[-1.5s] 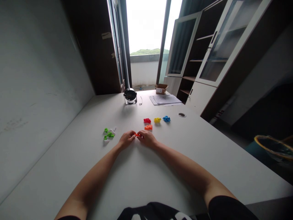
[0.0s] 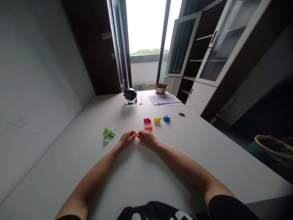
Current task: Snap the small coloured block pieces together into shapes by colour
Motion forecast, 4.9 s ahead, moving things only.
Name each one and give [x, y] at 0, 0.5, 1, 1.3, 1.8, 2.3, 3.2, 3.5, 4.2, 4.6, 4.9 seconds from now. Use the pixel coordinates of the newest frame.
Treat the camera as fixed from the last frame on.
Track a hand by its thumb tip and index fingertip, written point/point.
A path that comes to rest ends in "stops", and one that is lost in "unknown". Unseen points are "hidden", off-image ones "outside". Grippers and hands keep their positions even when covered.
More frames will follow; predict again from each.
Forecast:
orange block piece: [137, 134] [137, 134] [136, 134] [137, 134] [137, 133] [137, 133] [137, 133] [138, 132] [150, 126] stops
right hand: [138, 136]/[140, 138] [138, 136]/[138, 134] [138, 136]/[138, 135] [139, 135]/[139, 134] [140, 134]/[139, 134] [139, 135]/[138, 133] [139, 135]/[139, 134] [141, 132]/[141, 132] [152, 126]/[153, 125] stops

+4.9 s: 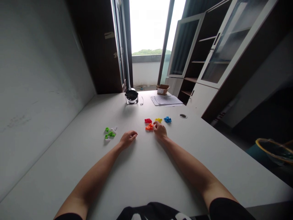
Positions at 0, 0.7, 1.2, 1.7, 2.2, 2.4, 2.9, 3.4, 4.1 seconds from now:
white block piece: [115, 129] [115, 129] [115, 130] [124, 132] [135, 134] [137, 134] stops
left hand: [136, 135]/[138, 136] [127, 131]/[129, 129] [126, 132]/[126, 130] [130, 132]/[131, 131] [134, 136]/[136, 136] [135, 136]/[136, 136] [137, 135]/[137, 134] stops
right hand: [154, 126]/[153, 124] [138, 141]/[136, 143] [140, 136]/[139, 138] [141, 136]/[139, 137] [141, 136]/[139, 135] [141, 136]/[139, 131] [141, 136]/[139, 133] stops

